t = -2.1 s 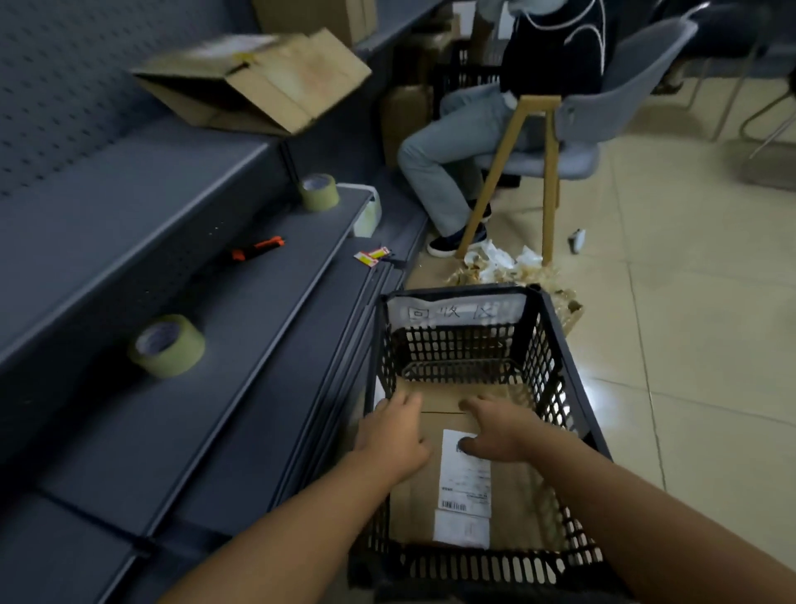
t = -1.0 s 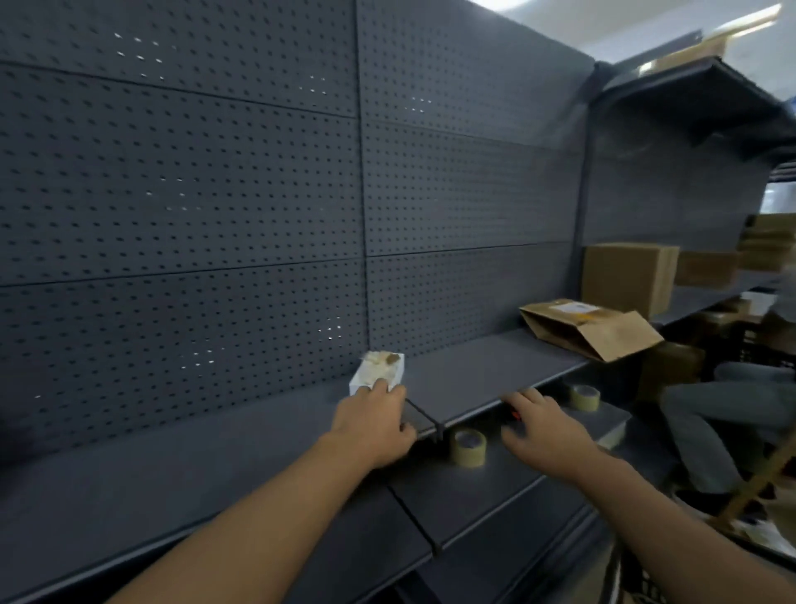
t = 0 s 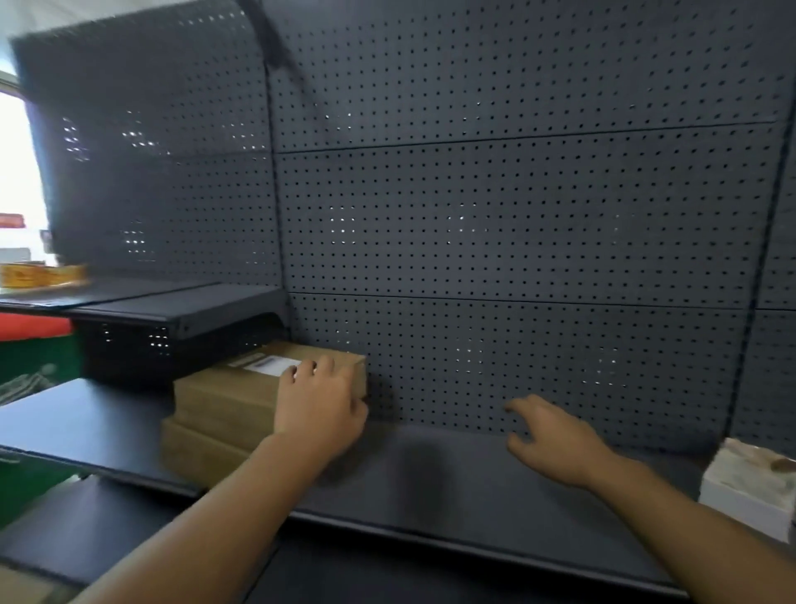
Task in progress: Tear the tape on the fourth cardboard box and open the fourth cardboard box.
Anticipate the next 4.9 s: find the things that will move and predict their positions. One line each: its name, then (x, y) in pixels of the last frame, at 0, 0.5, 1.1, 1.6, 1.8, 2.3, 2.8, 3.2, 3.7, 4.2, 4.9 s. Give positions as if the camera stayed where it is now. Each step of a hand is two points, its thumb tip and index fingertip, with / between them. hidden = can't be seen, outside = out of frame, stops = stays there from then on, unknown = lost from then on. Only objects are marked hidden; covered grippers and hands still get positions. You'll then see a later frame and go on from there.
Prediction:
brown cardboard box with white shipping label: (255, 396) (255, 396) (282, 389) (318, 391) (360, 395) (511, 445) (550, 460) (550, 462) (548, 462) (549, 464) (529, 486)
left hand: (358, 401)/(346, 377) (219, 376)/(218, 379) (230, 363)/(221, 377) (272, 369)/(266, 375) (312, 373)/(303, 376) (439, 412)/(435, 419) (496, 431)/(494, 420) (503, 431)/(495, 419) (502, 429)/(490, 419) (505, 432)/(489, 421) (494, 459)/(480, 459)
right hand: (505, 429)/(504, 400) (369, 403)/(370, 389) (328, 373)/(353, 374) (375, 379)/(368, 378) (420, 391)/(404, 383) (556, 429)/(553, 433) (592, 437)/(599, 445) (595, 442)/(616, 453) (609, 441)/(627, 461) (607, 442)/(620, 454) (557, 449)/(567, 444)

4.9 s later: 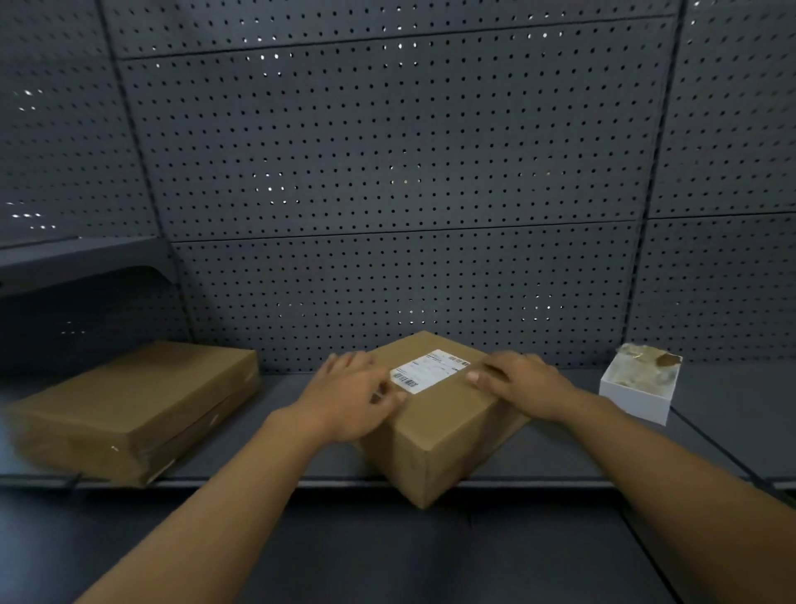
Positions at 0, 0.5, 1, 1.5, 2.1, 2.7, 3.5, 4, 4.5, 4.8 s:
brown cardboard box with white shipping label: (433, 411) (455, 408) (448, 401) (452, 400) (448, 400) (446, 399) (445, 397) (446, 399) stops
left hand: (402, 391)/(391, 393) (437, 416)/(436, 376) (488, 403)/(442, 392) (470, 379)/(451, 361) stops
right hand: (465, 372)/(479, 368) (446, 396)/(460, 403) (506, 404)/(495, 388) (515, 411)/(499, 390) (525, 417)/(499, 392) (516, 409)/(501, 393) (518, 406)/(501, 392) (521, 412)/(502, 392) (540, 439)/(505, 391) (535, 417)/(542, 385)

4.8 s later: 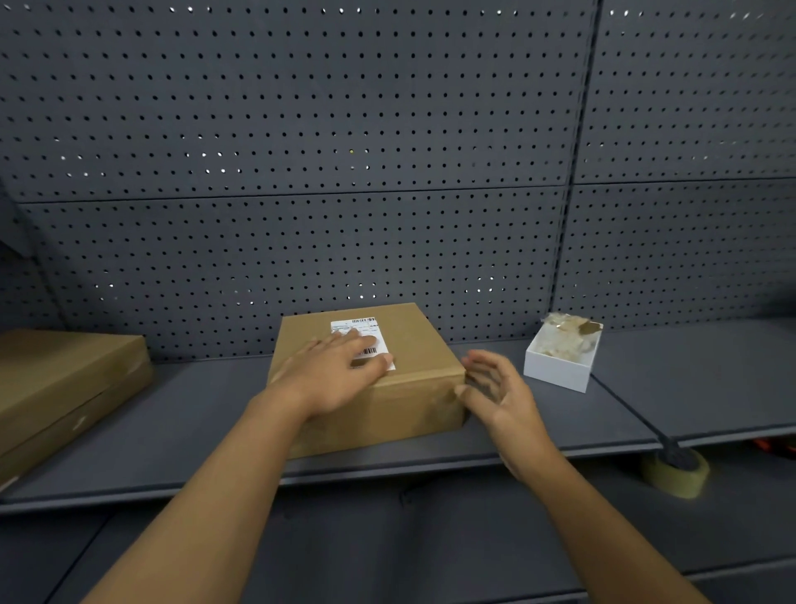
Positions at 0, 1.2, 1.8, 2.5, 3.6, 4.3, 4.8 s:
brown cardboard box with white shipping label: (369, 381) (369, 381) (369, 381) (368, 382) (370, 330) (343, 307) (342, 299)
left hand: (386, 357)/(375, 336) (386, 355)/(374, 336) (386, 355)/(374, 335) (388, 356)/(376, 337) (404, 313)/(387, 280) (373, 224)/(372, 241) (377, 211)/(375, 223)
right hand: (457, 393)/(465, 359) (452, 380)/(458, 366) (464, 378)/(454, 370) (462, 383)/(457, 368) (458, 314)/(457, 306) (418, 255)/(417, 258) (408, 237)/(406, 234)

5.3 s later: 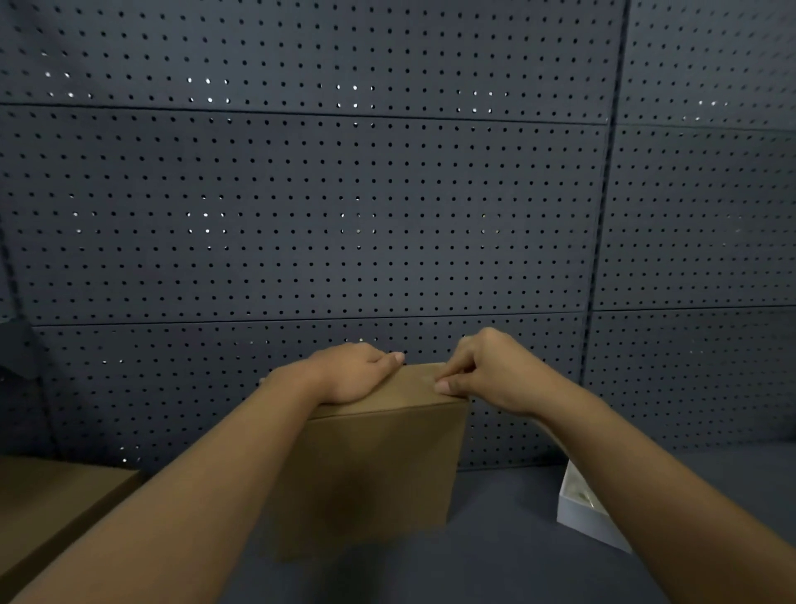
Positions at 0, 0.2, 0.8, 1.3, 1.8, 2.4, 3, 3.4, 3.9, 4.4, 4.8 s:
left hand: (404, 351)/(395, 377) (402, 350)/(388, 387) (401, 350)/(389, 385) (404, 352)/(390, 392) (393, 351)/(385, 369) (396, 360)/(388, 370) (397, 362)/(385, 377) (399, 364)/(386, 379) stops
right hand: (435, 385)/(433, 379) (432, 380)/(431, 377) (434, 381)/(431, 379) (435, 382)/(432, 384) (434, 379)/(436, 383) (426, 378)/(428, 374) (420, 362)/(420, 366) (420, 362)/(422, 365) (422, 363)/(424, 369) (425, 364)/(427, 370) (429, 372)/(429, 374)

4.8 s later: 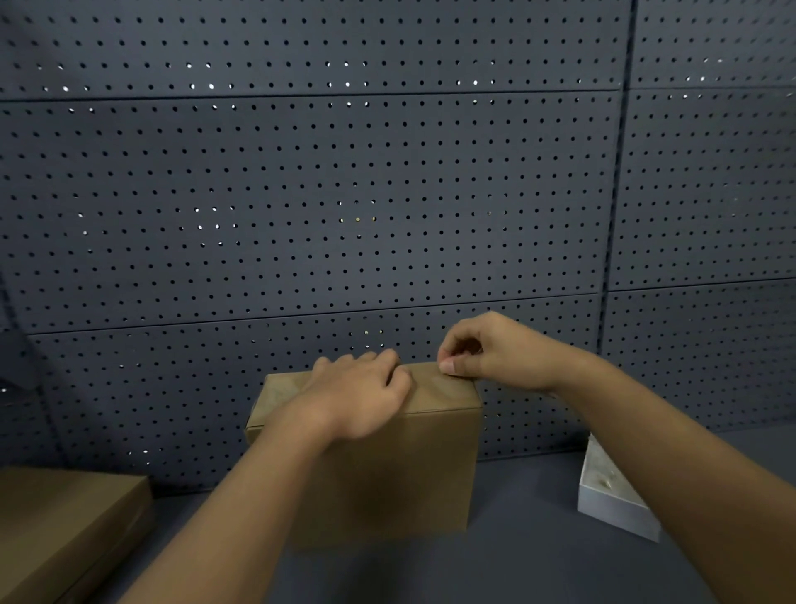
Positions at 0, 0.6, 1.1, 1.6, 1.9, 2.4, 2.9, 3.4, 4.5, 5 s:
right hand: (439, 366)/(439, 368) (464, 391)/(460, 389) (465, 384)/(456, 381) (466, 373)/(460, 381) (465, 359)/(463, 371) (455, 363)/(461, 369) (451, 360)/(461, 369) (438, 365)/(440, 370) (424, 360)/(434, 370) (435, 354)/(434, 363)

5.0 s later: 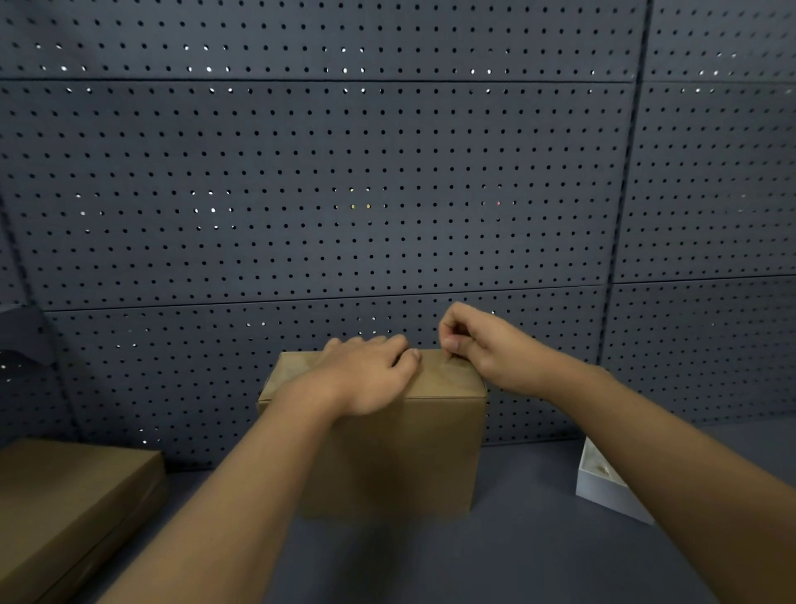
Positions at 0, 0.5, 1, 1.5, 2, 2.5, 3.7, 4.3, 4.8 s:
brown cardboard box with white shipping label: (382, 433) (381, 434) (381, 433) (381, 436) (384, 436) (387, 437) (459, 451) (453, 456) (456, 458)
strip of clear packing tape: hidden (448, 368) (471, 367) (470, 368) (496, 394) (493, 372) (396, 330) (406, 345) (415, 354)
left hand: (418, 347)/(402, 364) (428, 347)/(424, 344) (427, 350)/(421, 344) (424, 350)/(421, 344) (425, 351)/(423, 346) (449, 358)/(437, 339) (384, 322)/(379, 298) (350, 358)/(381, 343) (382, 338)/(385, 353)
right hand: (444, 338)/(443, 346) (447, 351)/(443, 357) (478, 346)/(481, 354) (469, 341)/(486, 340) (503, 387)/(526, 382) (509, 333)/(481, 372) (397, 317)/(387, 309) (418, 320)/(402, 328) (395, 341)/(417, 323)

